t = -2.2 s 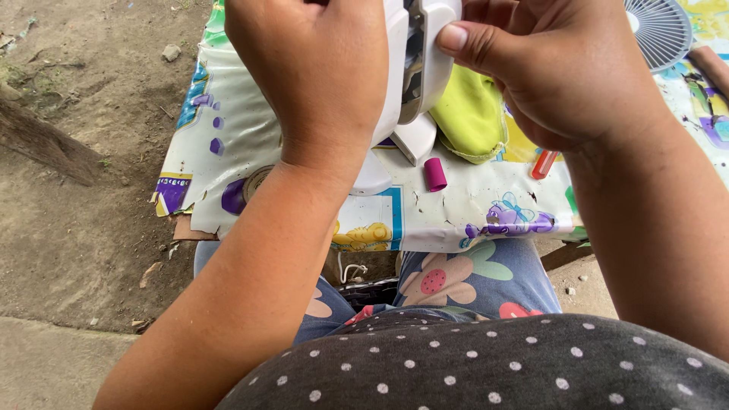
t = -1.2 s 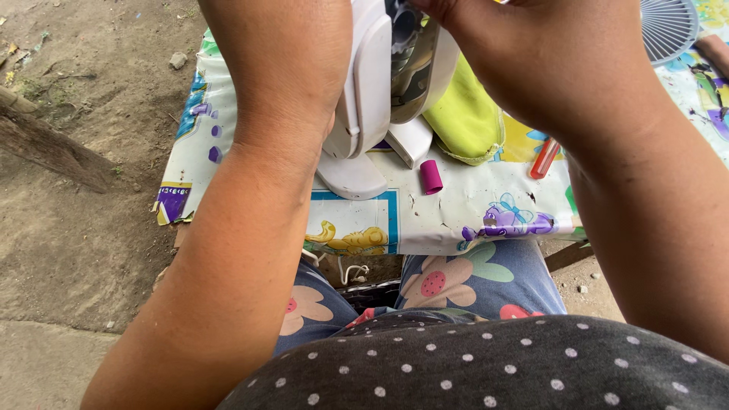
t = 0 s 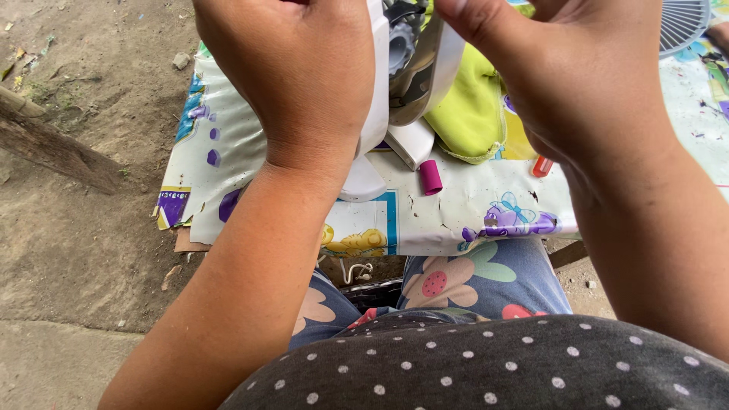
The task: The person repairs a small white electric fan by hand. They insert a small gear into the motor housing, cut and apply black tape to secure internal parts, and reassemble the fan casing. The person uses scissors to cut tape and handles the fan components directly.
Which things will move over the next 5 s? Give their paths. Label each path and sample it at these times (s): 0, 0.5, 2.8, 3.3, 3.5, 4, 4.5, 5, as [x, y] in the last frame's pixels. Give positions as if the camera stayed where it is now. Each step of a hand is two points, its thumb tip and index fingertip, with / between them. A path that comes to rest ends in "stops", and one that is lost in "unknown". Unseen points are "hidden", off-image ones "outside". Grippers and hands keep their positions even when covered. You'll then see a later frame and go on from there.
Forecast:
small white electric fan: [376, 68] [370, 66] [338, 81] [330, 101] [308, 145] [255, 153] stops
white fan stand casing half: [433, 68] [405, 64] [339, 286] stops
strip of black tape: hidden hidden hidden hidden hidden [365, 144] [372, 163] [395, 175]
small flat magenta plastic strip: hidden hidden hidden hidden hidden [383, 146] [394, 161] [361, 182]
left hand: outside/[303, 13] outside/[299, 12] outside outside outside/[327, 14] [337, 115]/[363, 143] [350, 153]/[369, 158] [319, 181]/[341, 179]
right hand: [440, 5]/outside [434, 34]/[449, 12] unknown

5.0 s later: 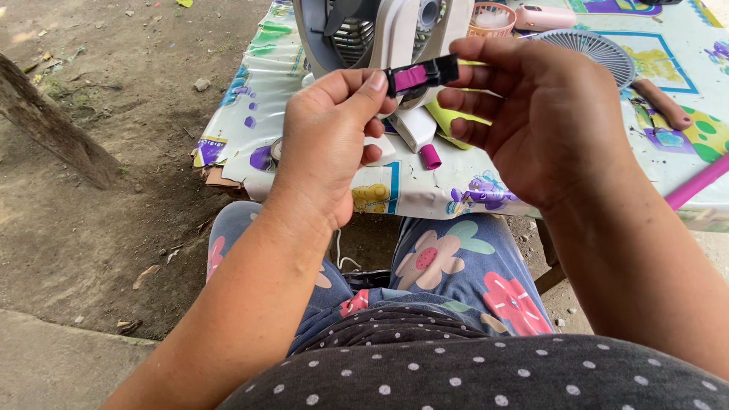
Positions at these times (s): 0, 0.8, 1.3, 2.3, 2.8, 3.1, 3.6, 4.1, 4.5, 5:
strip of black tape: [433, 73] [416, 86] [409, 85] [409, 71] [398, 70] [385, 73] [404, 81] [394, 74] [399, 76] [403, 81]
small flat magenta plastic strip: [410, 77] [405, 86] [399, 84] [408, 73] [393, 73] [381, 77] [375, 78] [391, 77] [405, 76] [423, 74]
left hand: [381, 77]/[392, 85] [389, 79]/[366, 70] [376, 88]/[368, 95] [380, 80]/[367, 72] [369, 65]/[366, 77] [356, 48]/[365, 55] [352, 64]/[365, 77] [383, 60]/[390, 73] [389, 71]/[389, 87] [387, 74]/[392, 85]
right hand: [497, 46]/[464, 53] [431, 74]/[436, 91] [427, 76]/[432, 90] [437, 61]/[438, 72] [415, 64]/[419, 71] [401, 79]/[410, 86] [491, 49]/[457, 55] [398, 86]/[402, 79] [405, 81]/[399, 80] [439, 56]/[429, 70]

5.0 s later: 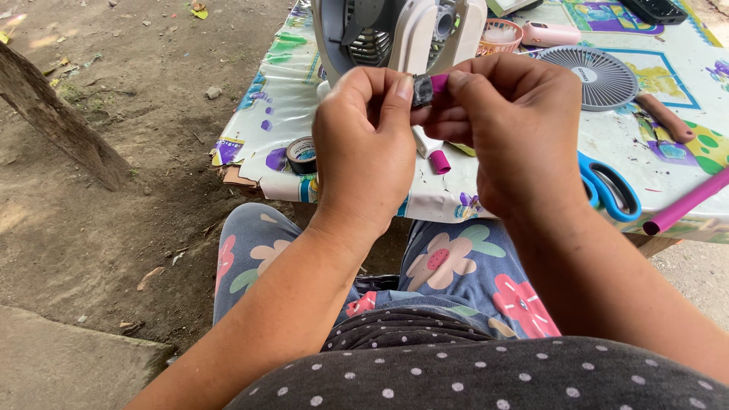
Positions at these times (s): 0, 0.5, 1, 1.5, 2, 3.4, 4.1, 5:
strip of black tape: [421, 91] [422, 100] [286, 31] [301, 58] [335, 54] [453, 87] [448, 87] [450, 55]
small flat magenta plastic strip: [441, 85] [466, 83] [564, 66] [533, 97] [505, 143] stops
left hand: [407, 85]/[411, 95] [386, 107]/[401, 110] [268, 43]/[273, 45] [279, 52]/[284, 56] [313, 41]/[317, 41] [427, 86]/[436, 99] [418, 98]/[420, 100] [426, 70]/[426, 39]
right hand: [457, 69]/[446, 81] [501, 76]/[491, 83] [594, 46]/[589, 50] [551, 90]/[551, 96] [539, 104]/[537, 98] [478, 58]/[474, 28] [516, 23]/[493, 30] [487, 28]/[488, 30]

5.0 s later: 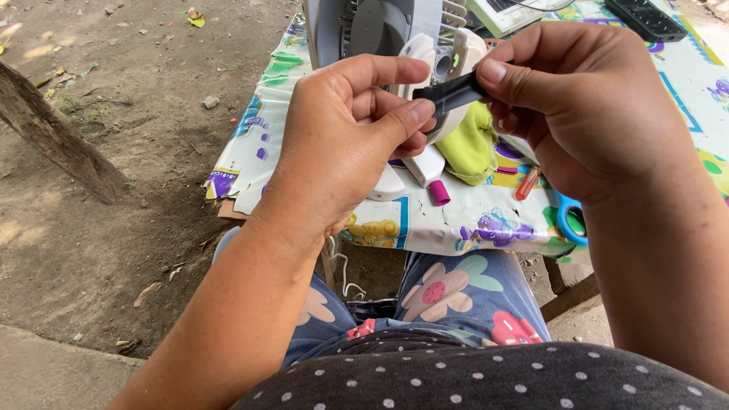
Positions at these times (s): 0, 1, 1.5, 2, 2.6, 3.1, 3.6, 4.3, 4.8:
small white electric fan: [387, 46] [401, 70] [400, 68] [397, 67] [393, 71] [400, 69] stops
strip of black tape: [450, 93] [444, 14] [436, 8] [429, 3] [433, 7] [434, 3] outside [440, 2] [436, 4]
left hand: [425, 110]/[425, 75] outside/[407, 7] outside outside outside outside outside outside outside
right hand: [490, 67]/[491, 69] outside unknown

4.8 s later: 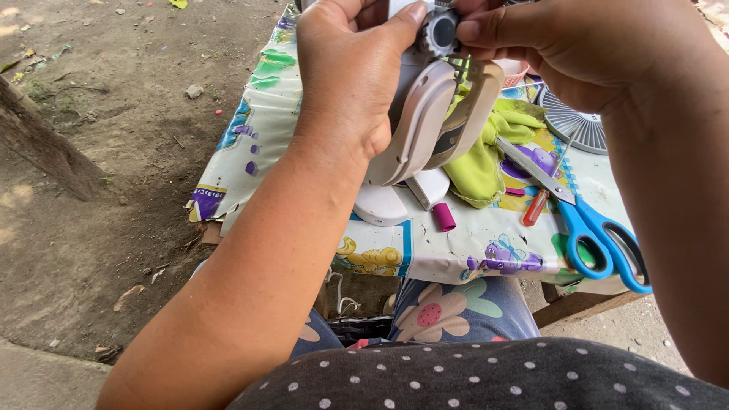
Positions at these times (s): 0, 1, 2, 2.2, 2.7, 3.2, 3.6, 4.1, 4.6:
small white electric fan: [412, 100] [408, 98] [421, 96] [421, 96] [419, 96] [420, 103] [423, 106] [420, 107] [429, 107]
white fan stand casing half: [473, 114] [473, 114] [473, 114] [473, 114] [473, 114] [486, 103] [501, 103] [496, 102] [491, 105]
strip of black tape: [454, 30] [445, 21] hidden hidden [440, 21] [452, 28] [469, 40] [461, 79] [454, 94]
left hand: [422, 7]/outside [400, 4]/outside outside outside [420, 10]/outside [433, 26]/outside [451, 35]/[442, 7] [426, 44]/[418, 40] [409, 6]/[418, 36]
right hand: [467, 32]/[463, 10] [442, 24]/[458, 9] [444, 11]/[462, 3] [450, 23]/[471, 21] [465, 1]/[477, 11] [512, 56]/[516, 22] [505, 84]/[511, 63] [493, 89]/[510, 61] [486, 97]/[510, 66]

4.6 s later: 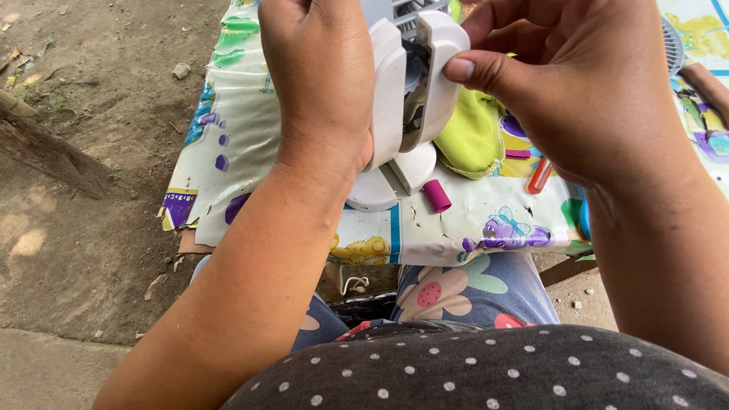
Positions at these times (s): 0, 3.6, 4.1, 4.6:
small white electric fan: [387, 82] [369, 100] [366, 97] [373, 95]
white fan stand casing half: [439, 80] [407, 90] [421, 89] [434, 89]
strip of black tape: [415, 61] hidden [398, 76] [393, 71]
right hand: [447, 63]/[471, 19] [437, 72]/[440, 29] [438, 80]/[454, 38] [444, 85]/[463, 35]

